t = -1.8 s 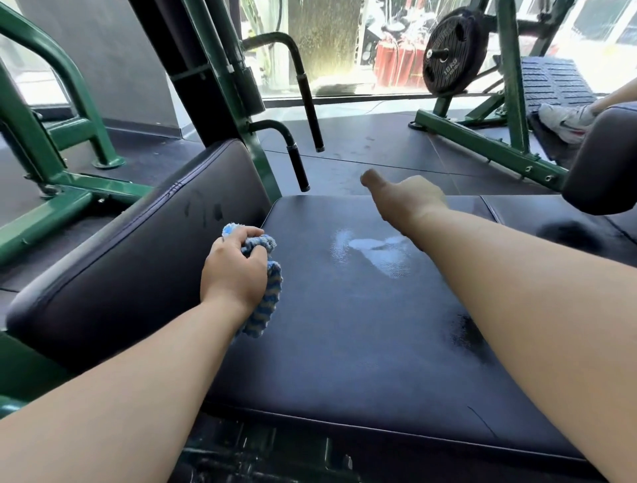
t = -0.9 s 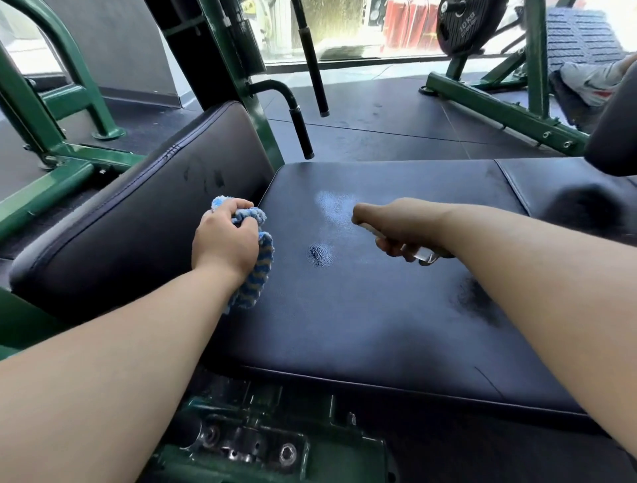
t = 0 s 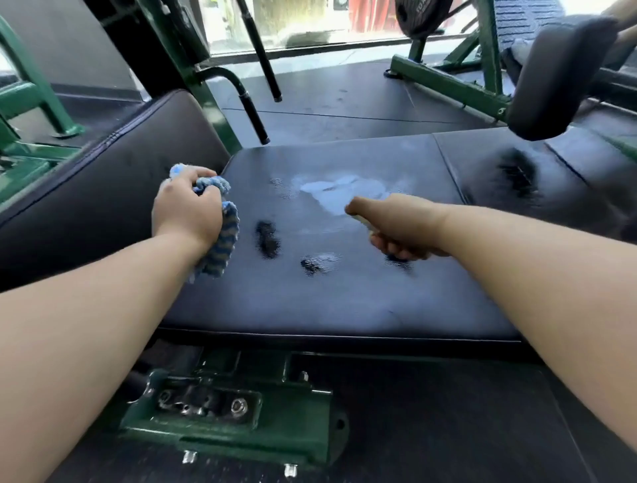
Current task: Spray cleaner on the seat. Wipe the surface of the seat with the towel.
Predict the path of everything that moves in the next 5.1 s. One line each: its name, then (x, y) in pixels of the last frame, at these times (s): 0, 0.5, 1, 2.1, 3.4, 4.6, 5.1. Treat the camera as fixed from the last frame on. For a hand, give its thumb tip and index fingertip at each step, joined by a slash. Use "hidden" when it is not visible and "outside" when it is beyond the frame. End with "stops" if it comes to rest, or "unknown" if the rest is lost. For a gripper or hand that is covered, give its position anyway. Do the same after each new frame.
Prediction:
blue and white striped towel: (219, 224) (179, 220) (223, 236) (485, 426) (476, 248) (474, 288) (468, 245)
small clear spray bottle: (372, 226) hidden hidden (508, 422) (470, 445) stops
left hand: (204, 188)/(215, 175) (159, 184)/(171, 172) (216, 199)/(226, 188) (498, 432)/(503, 409) (482, 276)/(487, 262) (455, 313)/(491, 308) (446, 259)/(479, 254)
right hand: (347, 212)/(379, 241) (269, 144)/(292, 181) (333, 161)/(346, 193) (500, 437)/(491, 413) (522, 256)/(496, 237) (515, 235)/(492, 214) (479, 175)/(458, 157)

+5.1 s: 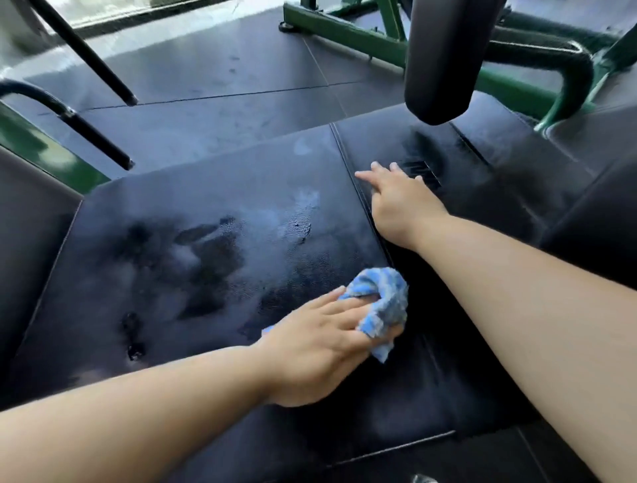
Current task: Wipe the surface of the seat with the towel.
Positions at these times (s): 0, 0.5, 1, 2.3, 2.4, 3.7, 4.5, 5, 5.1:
blue and white striped towel: (378, 304) (310, 231) (304, 208) (349, 195) (345, 181) (244, 169) (287, 141) (265, 164) (209, 158)
left hand: (356, 330)/(393, 311) (298, 230)/(315, 197) (239, 196)/(254, 177) (246, 197)/(250, 192) (251, 189)/(257, 182) (231, 164)/(240, 147) (287, 150)/(286, 130) (246, 168)/(254, 153) (209, 161)/(212, 153)
right hand: (381, 191)/(354, 167) (353, 165)/(349, 151) (299, 234)/(294, 217) (365, 185)/(349, 160) (357, 177)/(341, 153) (264, 166)/(252, 152) (328, 120)/(318, 114) (305, 136)/(298, 126) (303, 136)/(296, 127)

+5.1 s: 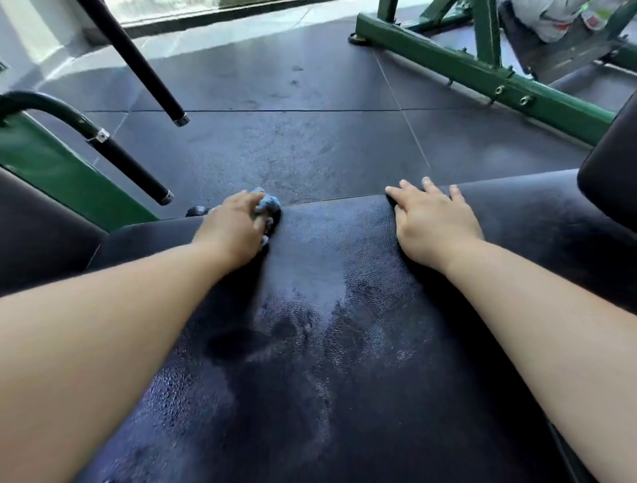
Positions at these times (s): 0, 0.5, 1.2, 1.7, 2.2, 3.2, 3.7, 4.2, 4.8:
blue and white striped towel: (265, 211) (262, 211) (339, 281) (317, 258) (279, 229) (317, 311) (390, 380) (480, 453) outside
left hand: (265, 218)/(269, 204) (281, 210)/(283, 201) (328, 300)/(350, 269) (301, 260)/(319, 232) (275, 243)/(287, 209) (308, 338)/(320, 287) (387, 433)/(406, 368) outside/(491, 427) outside
right hand: (401, 203)/(388, 184) (415, 209)/(391, 192) (390, 229)/(367, 200) (393, 236)/(366, 207) (397, 267)/(374, 230) (478, 416)/(434, 350) (532, 464)/(466, 387) outside/(579, 451) outside/(580, 467)

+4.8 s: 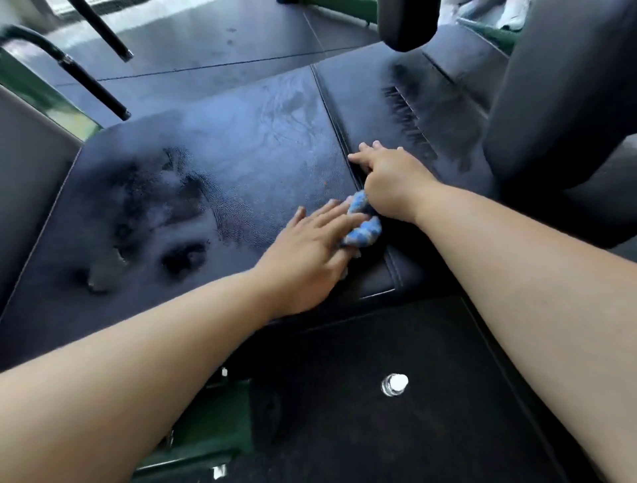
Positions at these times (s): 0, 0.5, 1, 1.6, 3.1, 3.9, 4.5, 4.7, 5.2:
blue and white striped towel: (360, 225) (373, 264) (300, 244) (313, 258) (184, 240) (144, 298) (176, 203) (141, 258) (172, 210)
left hand: (354, 237)/(370, 201) (363, 279)/(382, 237) (302, 254)/(306, 215) (311, 282)/(312, 234) (206, 266)/(167, 207) (111, 306)/(106, 273) (107, 301)/(107, 273) (86, 270)/(97, 251) (104, 230)/(106, 207)
right hand: (377, 173)/(347, 147) (396, 204)/(363, 179) (385, 209)/(357, 185) (352, 210)/(326, 188) (263, 205)/(246, 182) (164, 280)/(130, 275) (181, 224)/(163, 217) (149, 266)/(135, 258) (171, 203)/(139, 196)

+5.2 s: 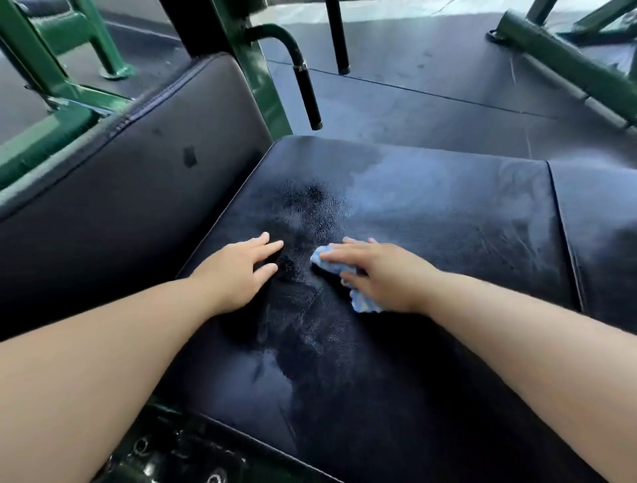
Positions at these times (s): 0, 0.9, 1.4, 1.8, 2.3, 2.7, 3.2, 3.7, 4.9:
blue and white striped towel: (343, 274) (350, 192) (363, 153) (364, 145) (295, 169) (281, 171) (290, 146) (282, 134) (264, 172)
left hand: (274, 260)/(282, 233) (274, 219)/(273, 204) (268, 205)/(266, 193) (266, 201)/(262, 185) (262, 201)/(263, 185) (254, 187)/(254, 170) (253, 192)/(259, 185) (245, 192)/(258, 188) (196, 219)/(214, 215)
right hand: (346, 267)/(320, 244) (360, 189)/(345, 180) (365, 164)/(360, 151) (367, 154)/(361, 148) (305, 179)/(289, 171) (295, 176)/(279, 164) (296, 153)/(280, 145) (291, 139)/(275, 135) (285, 174)/(264, 163)

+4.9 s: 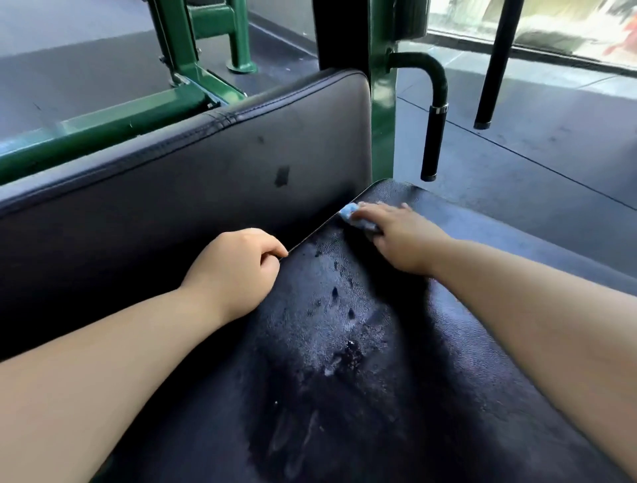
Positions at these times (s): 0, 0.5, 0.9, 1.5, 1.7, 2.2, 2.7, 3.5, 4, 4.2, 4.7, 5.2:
blue and white striped towel: (356, 216) (345, 227) (372, 226) (370, 257) (306, 323) (307, 381) outside (331, 373) (296, 304) (280, 289) (267, 311) (201, 405)
left hand: (265, 254)/(286, 253) (247, 284)/(275, 275) (243, 294)/(272, 281) (247, 305)/(271, 280) (229, 300)/(256, 288) (265, 398)/(315, 321) outside/(417, 463) (323, 391)/(348, 364) (272, 308)/(299, 293) (269, 304)/(292, 291) (266, 326)/(270, 292) (193, 428)/(209, 383)
right hand: (382, 227)/(360, 205) (357, 238)/(342, 217) (384, 239)/(372, 219) (362, 268)/(362, 236) (303, 333)/(294, 299) (317, 343)/(302, 308) (479, 417)/(459, 378) (421, 389)/(401, 338) (395, 375)/(390, 328) (395, 375)/(390, 328) (397, 376)/(390, 328) (335, 389)/(331, 325)

